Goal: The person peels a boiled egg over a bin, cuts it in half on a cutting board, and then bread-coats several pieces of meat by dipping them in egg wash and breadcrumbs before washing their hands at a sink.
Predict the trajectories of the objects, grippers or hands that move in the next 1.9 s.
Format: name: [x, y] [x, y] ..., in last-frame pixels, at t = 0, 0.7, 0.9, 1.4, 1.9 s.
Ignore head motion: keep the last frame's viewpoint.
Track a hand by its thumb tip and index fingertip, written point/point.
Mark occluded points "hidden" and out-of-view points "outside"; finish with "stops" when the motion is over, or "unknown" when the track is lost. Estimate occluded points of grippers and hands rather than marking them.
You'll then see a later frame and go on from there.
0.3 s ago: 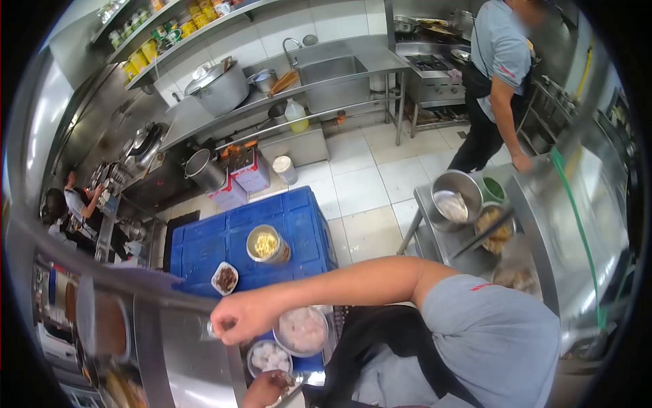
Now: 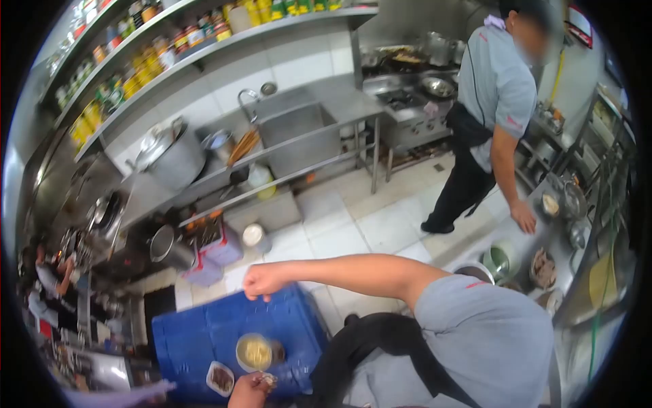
left hand: [267, 383]/[272, 386] [266, 155]/[270, 157] [263, 132]/[268, 133] [265, 118]/[269, 116] [274, 125]/[275, 128]
right hand: [251, 297]/[254, 300] [261, 112]/[261, 116] [254, 112]/[254, 118] [265, 120]/[265, 125] [269, 119]/[267, 125]

